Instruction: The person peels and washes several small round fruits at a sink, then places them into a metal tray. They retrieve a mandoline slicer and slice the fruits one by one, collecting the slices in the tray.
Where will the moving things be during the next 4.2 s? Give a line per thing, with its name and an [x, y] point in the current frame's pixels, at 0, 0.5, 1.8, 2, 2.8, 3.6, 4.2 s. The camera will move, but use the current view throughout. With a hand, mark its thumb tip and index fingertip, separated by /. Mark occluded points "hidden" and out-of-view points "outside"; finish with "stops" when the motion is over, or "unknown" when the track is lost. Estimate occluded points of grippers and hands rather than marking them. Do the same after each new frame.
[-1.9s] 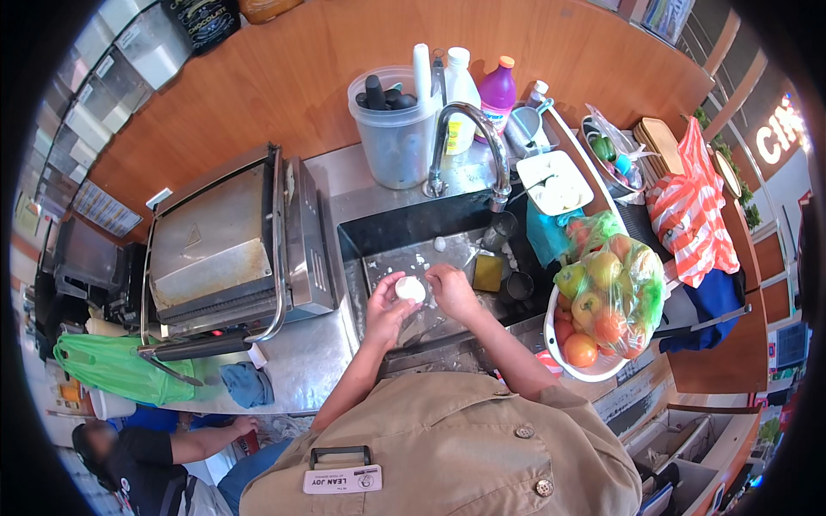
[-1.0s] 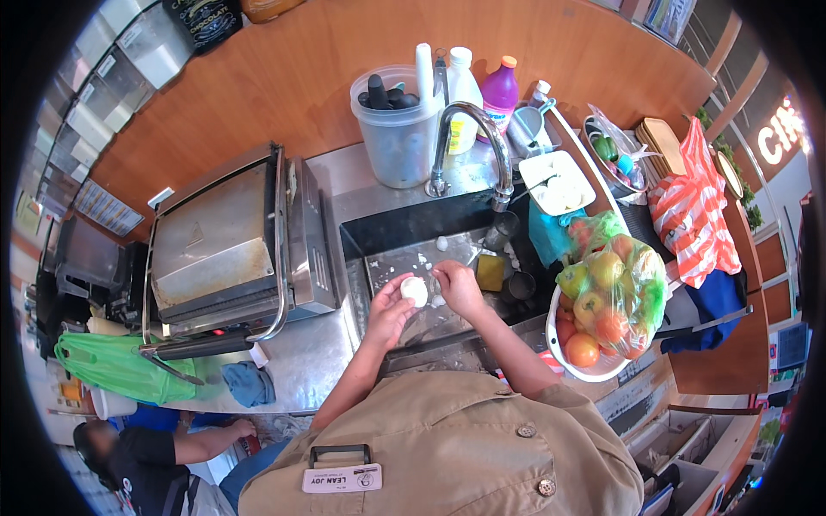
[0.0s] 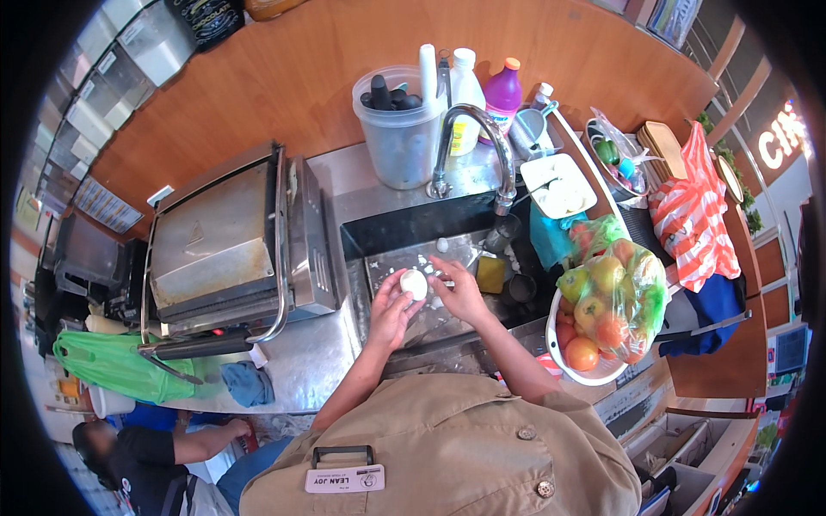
left hand: [410, 294]/[405, 272] [418, 297]/[407, 281] [419, 306]/[410, 280] [422, 307]/[413, 282] [421, 305]/[411, 284] [412, 296]/[398, 283] [401, 289]/[405, 284]
right hand: [431, 277]/[430, 259] [424, 281]/[422, 278] [425, 289]/[425, 280] [423, 292]/[423, 287] [423, 292]/[422, 285] [432, 282]/[432, 274] [444, 274]/[439, 272]

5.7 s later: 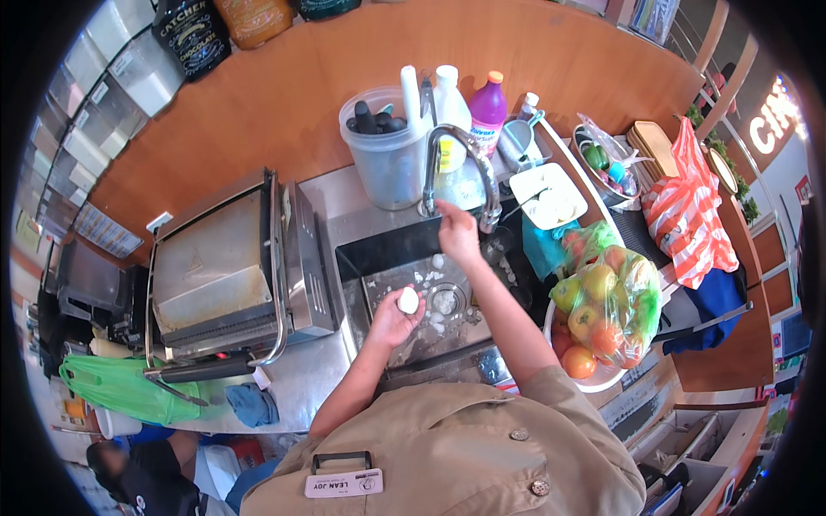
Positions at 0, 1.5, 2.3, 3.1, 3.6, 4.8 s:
white boiled egg: [408, 301] hidden [547, 200] hidden hidden hidden
green plastic bag of tomatoes: [609, 304] [609, 304] [609, 304] [609, 304] [609, 304] [662, 298]
left hand: [400, 291]/[411, 286] [487, 264]/[484, 270] [434, 222]/[418, 197] [415, 316]/[415, 296] [402, 347]/[395, 315] [528, 333]/[525, 328]
right hand: [447, 217]/[440, 204] [484, 277]/[485, 261] [537, 206]/[553, 197] [465, 321]/[446, 302] [473, 346]/[466, 326] [699, 264]/[705, 272]

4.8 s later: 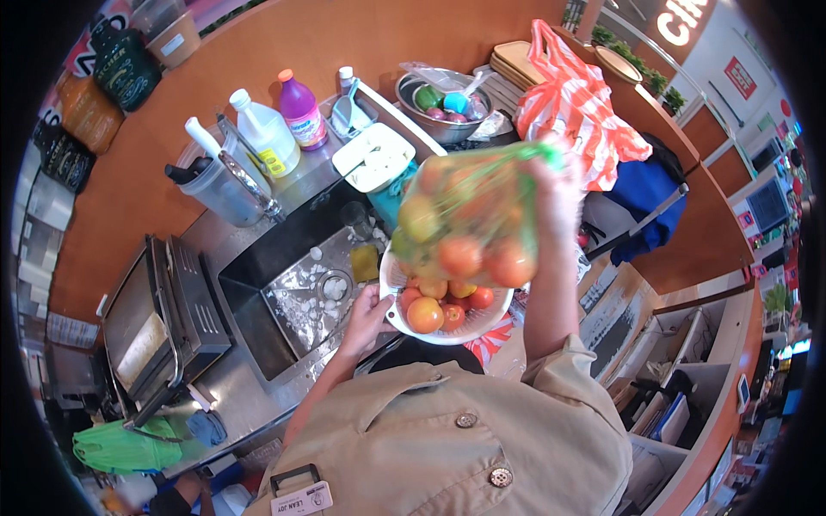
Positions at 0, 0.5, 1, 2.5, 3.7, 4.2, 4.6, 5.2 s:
green plastic bag of tomatoes: [470, 219] [564, 183] [517, 175] [512, 166] stops
white plastic colander: [447, 292] [434, 275] [430, 269] [430, 269] [318, 285] [328, 289] stops
yellow-orange tomato: hidden [451, 273] [451, 273] [458, 242] [324, 260] stops
left hand: [390, 296]/[389, 292] [386, 310]/[388, 301] [379, 302]/[377, 296] [401, 256]/[411, 240] [279, 290]/[289, 288] [314, 287]/[318, 284] [318, 279]/[327, 277] [301, 265]/[315, 259]
right hand: [524, 159]/[537, 165] [592, 123]/[601, 126] [541, 155]/[544, 157] [460, 240]/[451, 231] [355, 283]/[354, 282] [268, 251]/[273, 217] [298, 275]/[291, 267] [314, 279]/[300, 261]

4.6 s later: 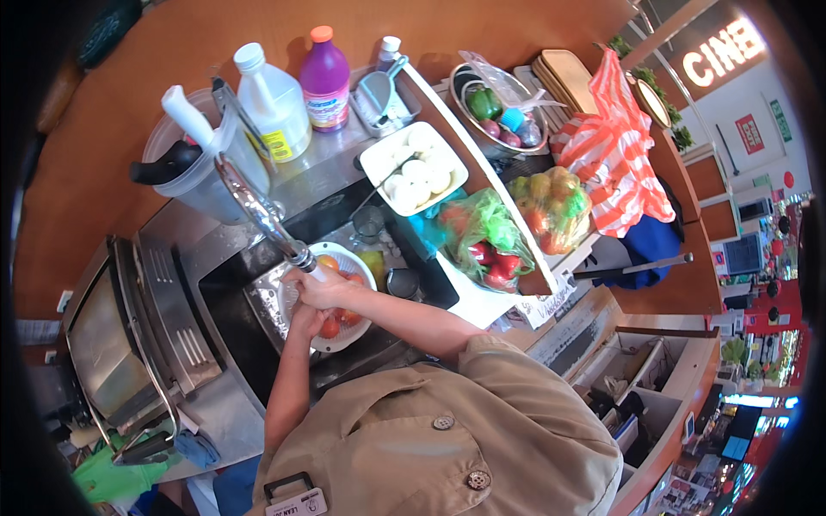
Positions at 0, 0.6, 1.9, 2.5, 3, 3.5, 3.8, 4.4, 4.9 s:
left hand: [314, 283]/[321, 278] [297, 270]/[316, 265] [317, 310]/[312, 288] [305, 290]/[288, 259] [322, 304]/[316, 278] [321, 304]/[309, 281] [319, 300]/[304, 278] [325, 310]/[318, 284] [360, 327]/[356, 303]
right hand: [299, 291]/[289, 277] [316, 294]/[300, 271] [344, 301]/[338, 282] [343, 286]/[350, 271] [345, 289]/[348, 276] [327, 298]/[313, 277] [327, 293]/[315, 278] [330, 294]/[332, 289] [355, 299]/[348, 286]

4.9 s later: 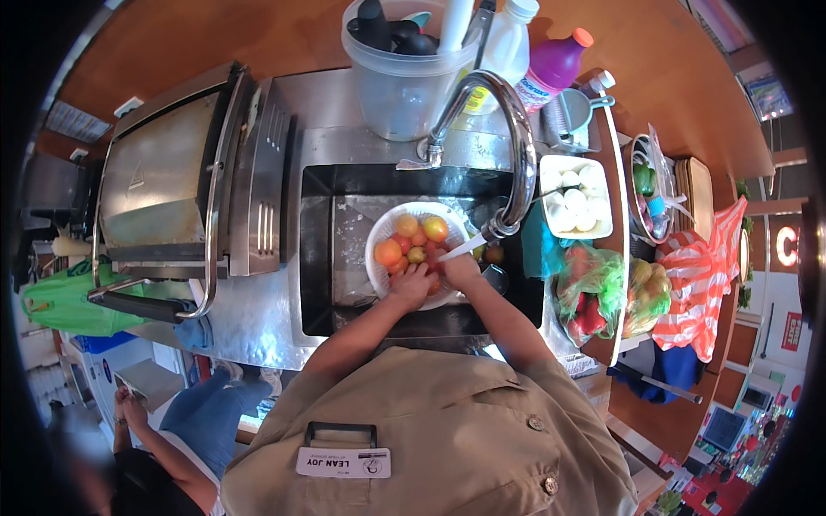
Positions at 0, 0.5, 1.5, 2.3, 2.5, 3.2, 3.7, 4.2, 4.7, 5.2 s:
white plastic colander: [417, 255] [417, 255] [417, 255] [417, 255] [417, 255] [417, 255] [417, 255] [420, 254] [380, 254] [392, 325]
large red-orange tomato: hidden hidden [419, 244] [384, 217] [383, 222] [380, 268] hidden hidden hidden hidden
left hand: [424, 296]/[434, 272] [403, 267]/[399, 237] [415, 234]/[418, 230] [380, 238]/[367, 199] [385, 240]/[369, 196] [391, 276]/[386, 255] [387, 271]/[384, 254] [387, 276]/[387, 265] [344, 286]/[346, 275] [336, 362]/[336, 335]
right hand: [435, 268]/[435, 253] [431, 259]/[431, 239] [421, 259]/[416, 232] [425, 256]/[424, 242] [437, 249]/[434, 241] [428, 273]/[424, 256] [417, 250]/[423, 231] [416, 248]/[419, 245] [447, 248]/[439, 238] [476, 254]/[476, 222]

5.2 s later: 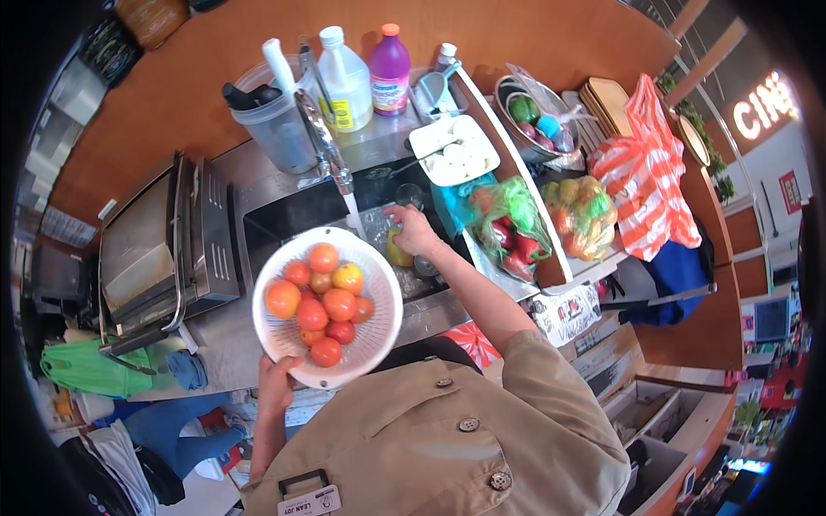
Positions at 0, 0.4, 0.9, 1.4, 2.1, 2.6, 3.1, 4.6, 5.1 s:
white plastic colander: [327, 307] [424, 291] [460, 290] [468, 268] hidden hidden hidden hidden hidden
rectangular metal tray: hidden hidden hidden hidden [121, 487] [121, 487] [121, 487] [145, 510] outside
red tomato slice: hidden hidden hidden hidden hidden hidden hidden [124, 507] [211, 502]
left hand: [296, 357]/[294, 337] [389, 334]/[391, 319] [442, 329]/[432, 300] [463, 294]/[451, 274] [454, 265]/[435, 246] [360, 345]/[344, 325] [320, 488]/[305, 480] outside outside
right hand: [398, 238]/[388, 213] [421, 204]/[413, 181] [370, 225]/[358, 224] [326, 189]/[317, 171] [333, 241]/[330, 242] [293, 195]/[284, 195] [261, 382]/[261, 379] outside outside

